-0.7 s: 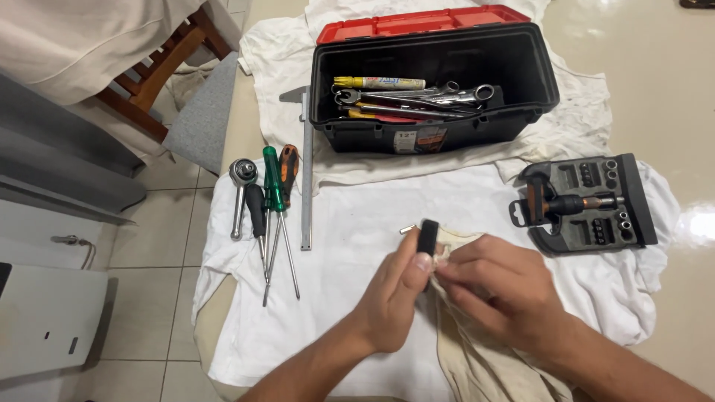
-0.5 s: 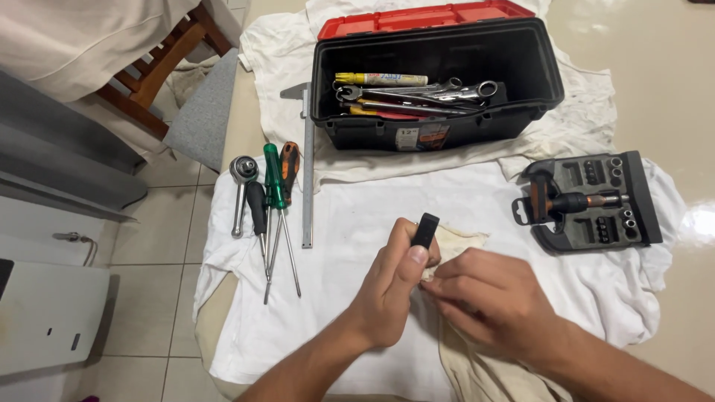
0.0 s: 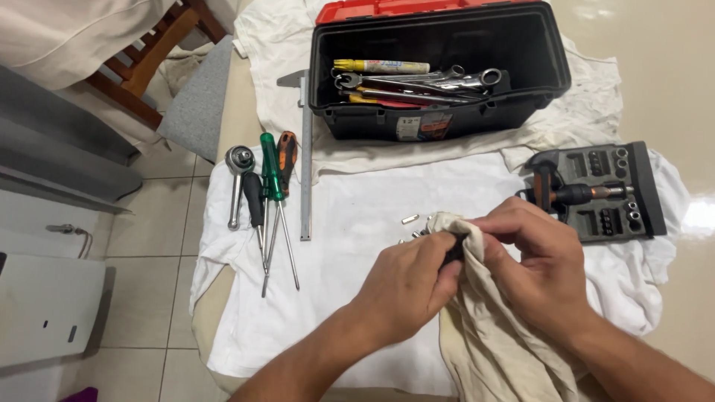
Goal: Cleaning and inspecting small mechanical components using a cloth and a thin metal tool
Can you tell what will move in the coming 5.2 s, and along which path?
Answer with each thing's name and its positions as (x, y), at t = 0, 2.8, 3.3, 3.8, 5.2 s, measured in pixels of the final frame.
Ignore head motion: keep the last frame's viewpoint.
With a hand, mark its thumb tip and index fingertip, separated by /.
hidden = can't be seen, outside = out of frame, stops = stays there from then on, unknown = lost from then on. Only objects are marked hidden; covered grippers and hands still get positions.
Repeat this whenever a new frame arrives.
black bit holder strip: (454, 250) (440, 248) (441, 247) (437, 242) (427, 223)
beige cleaning cloth: (492, 329) (493, 307) (493, 307) (493, 307) (476, 319)
left hand: (456, 268)/(453, 252) (448, 254)/(445, 240) (449, 254)/(446, 240) (444, 249)/(437, 240) (433, 227)/(425, 187)

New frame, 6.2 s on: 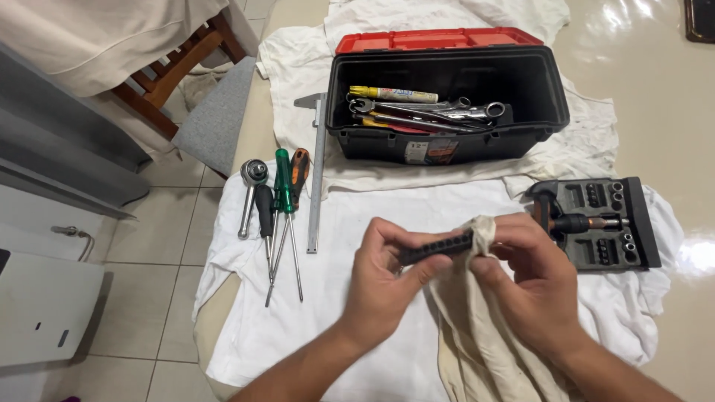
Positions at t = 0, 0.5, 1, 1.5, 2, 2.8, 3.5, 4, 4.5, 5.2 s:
black bit holder strip: (437, 248) (448, 263) (448, 279) (451, 273) (376, 211) (374, 221) (373, 230) stops
beige cleaning cloth: (483, 333) (489, 328) (486, 330) (486, 331) (512, 312) (509, 302) (525, 357) (593, 358) (539, 336) (518, 337)
small metal screwdriver bit: (411, 237) (411, 237) (411, 237) (411, 237) (411, 237) (411, 237) (411, 237) hidden hidden (459, 258)
left hand: (446, 266)/(418, 246) (451, 274)/(417, 267) (460, 293)/(432, 266) (456, 291)/(436, 266) (378, 210)/(364, 216) (421, 247)/(421, 222) (484, 308)/(473, 292) (452, 266)/(456, 247) (410, 231)/(414, 233) (459, 264)/(459, 254)
right hand: (480, 260)/(482, 237) (502, 242)/(506, 238) (496, 280)/(488, 261) (493, 281)/(490, 256) (580, 202)/(562, 210) (561, 205)/(532, 210) (532, 348)/(524, 342) (505, 243)/(480, 224) (517, 271)/(504, 235) (472, 281)/(461, 260)

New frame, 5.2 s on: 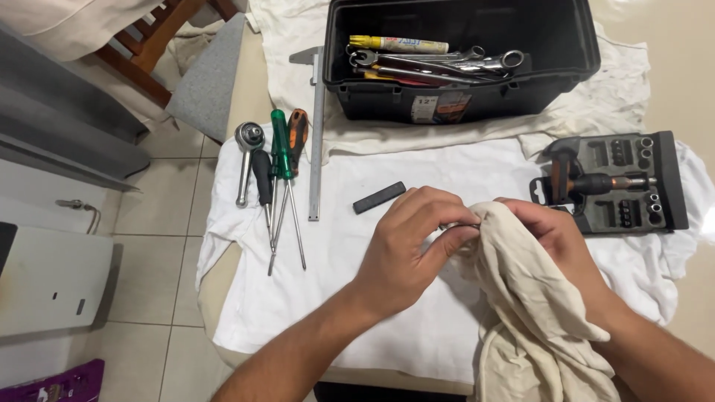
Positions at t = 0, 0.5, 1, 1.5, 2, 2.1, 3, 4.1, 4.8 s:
small metal screwdriver bit: (474, 226) (477, 226) (478, 226) (487, 233) (488, 230) (485, 229) (498, 226) (488, 236) (486, 248)
left hand: (473, 232)/(473, 221) (470, 230)/(475, 224) (471, 229)/(475, 225) (476, 236)/(483, 230) (475, 235)/(484, 227) (473, 233)/(482, 225) (485, 246)/(492, 221) (484, 245)/(474, 244) (484, 256)/(479, 249)
right hand: (484, 249)/(473, 228) (483, 259)/(474, 235) (482, 255)/(477, 239) (483, 255)/(479, 246) (477, 256)/(478, 242) (479, 250)/(475, 242) (493, 244)/(489, 226) (489, 249)/(493, 240) (491, 252)/(490, 241)

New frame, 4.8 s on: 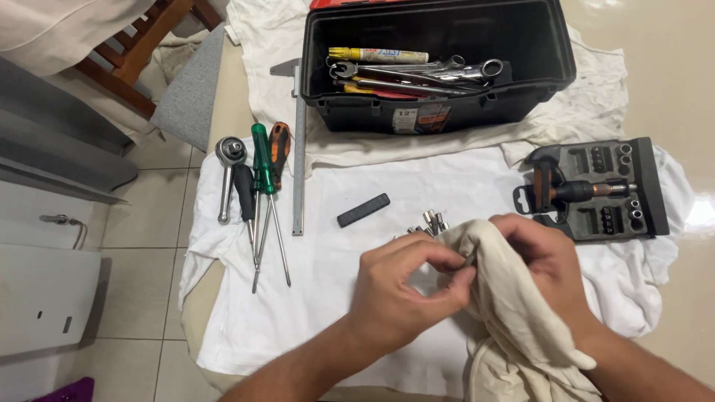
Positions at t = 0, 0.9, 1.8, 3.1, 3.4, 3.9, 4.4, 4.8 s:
beige cleaning cloth: (518, 315) (511, 318) (528, 298) (515, 296) (514, 304) (524, 296) (516, 298) (510, 305)
small metal screwdriver bit: (469, 262) (463, 257) (463, 242) (463, 252) (463, 254) (468, 240) hidden hidden
left hand: (467, 270)/(462, 264) (459, 265)/(456, 265) (455, 258)/(454, 258) (457, 259)/(456, 269) (460, 264)/(457, 270) (458, 250)/(466, 263) (451, 245)/(460, 261) (462, 254)/(461, 264)
right hand: (475, 266)/(474, 253) (472, 259)/(468, 248) (487, 249)/(478, 214) (478, 252)/(496, 192) (479, 257)/(498, 217) (493, 235)/(503, 202) (481, 248)/(492, 202) (473, 249)/(499, 220)

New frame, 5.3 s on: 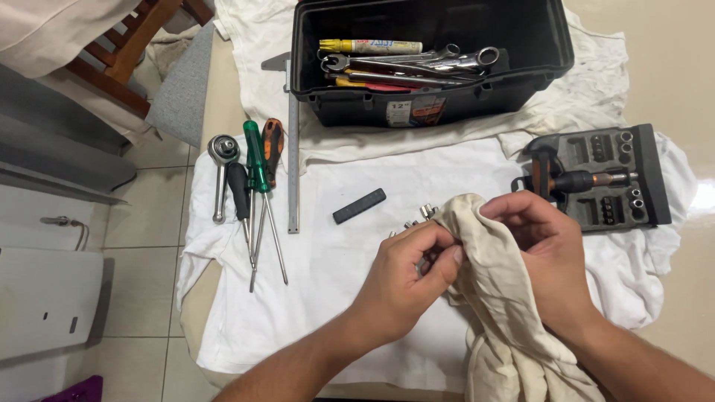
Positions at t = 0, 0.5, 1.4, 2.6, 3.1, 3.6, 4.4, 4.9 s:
beige cleaning cloth: (505, 304) (518, 291) (495, 305) (524, 280) (512, 283) (506, 287) (507, 296) (502, 304)
small metal screwdriver bit: hidden (464, 239) hidden hidden hidden hidden (384, 202) (384, 202)
small metal screwdriver bit: hidden hidden hidden hidden hidden (442, 207) (461, 230) (466, 236)
left hand: (457, 252)/(452, 264) (463, 251)/(458, 257) (445, 235)/(459, 239) (401, 204)/(396, 196) (425, 210)/(416, 209) (441, 214)/(426, 204) (457, 241)/(441, 230) (466, 245)/(448, 238)
right hand: (470, 241)/(485, 216) (479, 233)/(492, 201) (461, 242)/(467, 215) (506, 206)/(521, 161) (490, 214)/(500, 170) (469, 239)/(480, 183) (471, 238)/(491, 222) (478, 241)/(477, 230)

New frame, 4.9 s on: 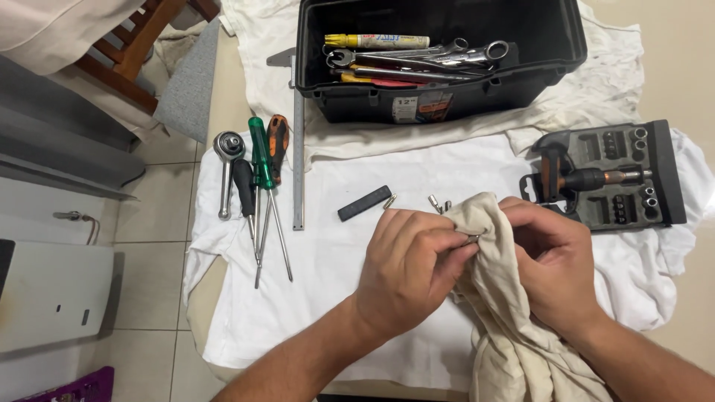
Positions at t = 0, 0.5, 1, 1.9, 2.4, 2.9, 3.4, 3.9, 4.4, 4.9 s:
beige cleaning cloth: (509, 307) (507, 307) (510, 307) (509, 307) (516, 304) (515, 308) (513, 313) (513, 313) (521, 297) (515, 304)
left hand: (474, 247)/(455, 239) (469, 248)/(453, 240) (475, 248)/(459, 243) (471, 249)/(454, 245) (478, 255)/(461, 254) (463, 248)/(450, 241) (467, 253)/(454, 244) (468, 252)/(456, 244) (471, 254)/(453, 251) (453, 245)/(445, 247)
right hand: (486, 242)/(484, 231) (483, 243)/(483, 233) (491, 229)/(486, 227) (480, 242)/(482, 227) (498, 219)/(501, 223) (483, 242)/(479, 222) (484, 239)/(481, 228) (482, 241)/(482, 230) (512, 214)/(507, 211) (486, 235)/(480, 215)

